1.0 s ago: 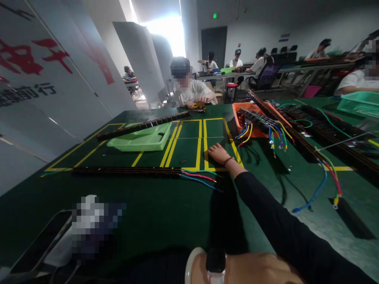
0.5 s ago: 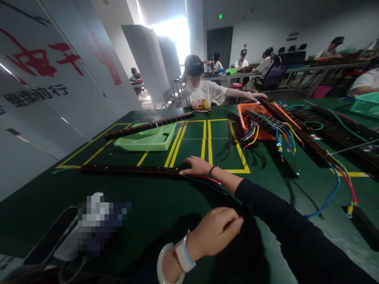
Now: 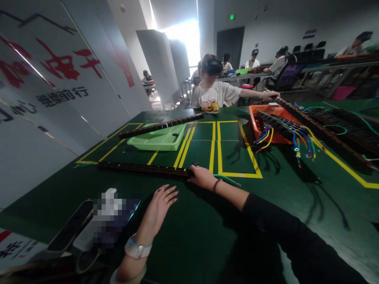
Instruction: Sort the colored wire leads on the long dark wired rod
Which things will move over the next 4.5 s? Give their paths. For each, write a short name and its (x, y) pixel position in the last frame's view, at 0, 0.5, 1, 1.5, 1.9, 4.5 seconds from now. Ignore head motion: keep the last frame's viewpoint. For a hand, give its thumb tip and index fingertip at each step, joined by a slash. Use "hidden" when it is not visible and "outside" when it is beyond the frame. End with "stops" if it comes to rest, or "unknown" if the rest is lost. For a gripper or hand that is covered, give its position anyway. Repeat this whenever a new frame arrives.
long dark rod with green, red and blue leads: (148, 170) (158, 173) (170, 172) (209, 181) (212, 179) (298, 120)
left hand: (165, 188)/(168, 186) (153, 176)/(155, 174) (173, 181)/(177, 178) (209, 194)/(209, 188) (217, 196)/(215, 183) (143, 204)/(149, 201)
right hand: (189, 181)/(190, 172) (205, 184)/(203, 174) (238, 196)/(235, 169) (242, 197)/(236, 175) (248, 188)/(249, 180) (307, 114)/(315, 118)

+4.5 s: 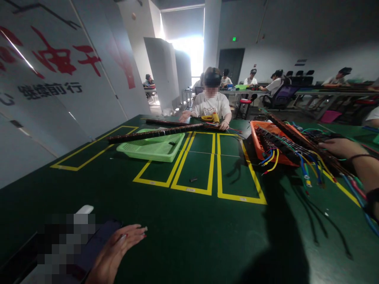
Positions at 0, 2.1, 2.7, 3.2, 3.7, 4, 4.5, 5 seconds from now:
long dark rod with red, yellow and blue leads: (158, 133) (160, 131) (154, 121) (158, 138) (151, 190) (150, 193) (151, 204) (155, 211)
left hand: (125, 235)/(134, 228) (171, 132)/(168, 126) (153, 129)/(153, 115) (141, 150)/(146, 133) (146, 191)/(159, 184) (148, 196)/(161, 189) (146, 199)/(159, 190) (198, 262)/(205, 248)

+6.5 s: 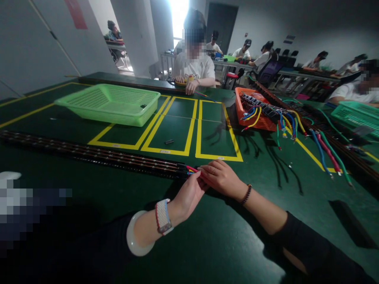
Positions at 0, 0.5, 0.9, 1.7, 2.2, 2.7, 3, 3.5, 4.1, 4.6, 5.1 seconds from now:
left hand: (203, 171)/(209, 169) (201, 169)/(204, 172) (200, 168)/(210, 172) (201, 169)/(210, 175) (203, 166)/(211, 170) (204, 163)/(212, 167) (204, 167)/(209, 169) (203, 166)/(208, 169) (203, 166)/(207, 168) (205, 166)/(210, 170) (214, 177)/(214, 190)
right hand: (202, 177)/(199, 172) (202, 178)/(201, 174) (204, 175)/(206, 175) (206, 165)/(209, 167) (207, 163)/(214, 168) (209, 170)/(220, 177) (207, 167)/(218, 175) (207, 163)/(217, 170) (208, 174)/(220, 174) (209, 167)/(217, 171) (209, 167)/(215, 171)

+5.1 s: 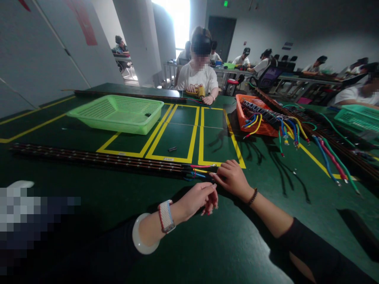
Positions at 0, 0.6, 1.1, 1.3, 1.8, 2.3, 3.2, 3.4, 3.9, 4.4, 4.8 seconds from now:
left hand: (217, 185)/(217, 199) (217, 183)/(216, 196) (205, 171)/(212, 176) (205, 171)/(209, 177) (204, 173)/(212, 177) (201, 171)/(219, 180) (207, 174)/(219, 182) (206, 172)/(218, 180) (206, 173)/(216, 181) (206, 173)/(215, 178) (206, 173)/(215, 176)
right hand: (212, 175)/(218, 178) (202, 177)/(206, 174) (206, 176)/(208, 180) (207, 179)/(205, 180) (207, 180)/(207, 176) (212, 175)/(220, 181) (213, 163)/(216, 172) (214, 169)/(222, 180) (214, 172)/(221, 179) (213, 170)/(219, 174) (213, 181)/(220, 180)

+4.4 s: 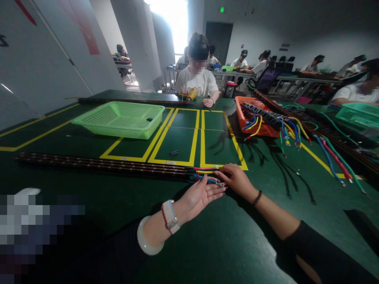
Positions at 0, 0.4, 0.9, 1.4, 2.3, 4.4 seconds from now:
left hand: (208, 176)/(218, 180) (208, 176)/(217, 179) (209, 176)/(218, 183) (218, 184)/(221, 195) (221, 187)/(219, 206) unknown
right hand: (215, 173)/(221, 177) (215, 184)/(222, 183) (215, 179)/(223, 184) (214, 181)/(223, 185) (211, 178)/(208, 168) (212, 178)/(213, 177)

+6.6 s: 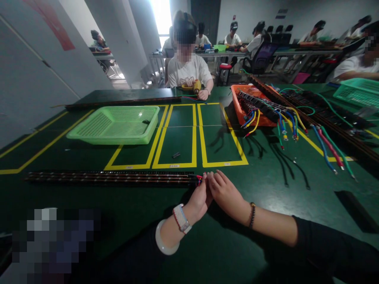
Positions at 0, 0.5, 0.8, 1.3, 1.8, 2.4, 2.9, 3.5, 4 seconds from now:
left hand: (207, 175)/(211, 175) (208, 172)/(218, 177) (207, 173)/(219, 177) (211, 175)/(218, 178) (212, 175)/(222, 179) (209, 174)/(217, 174) (209, 175)/(217, 176) (210, 174)/(220, 179) (210, 173)/(220, 177)
right hand: (211, 187)/(205, 177) (218, 183)/(220, 178) (222, 181)/(222, 180) (221, 177)/(224, 179) (207, 155)/(213, 162) (215, 166)/(221, 171) (219, 177)/(226, 182) (215, 166)/(220, 171) (220, 173)/(227, 181)

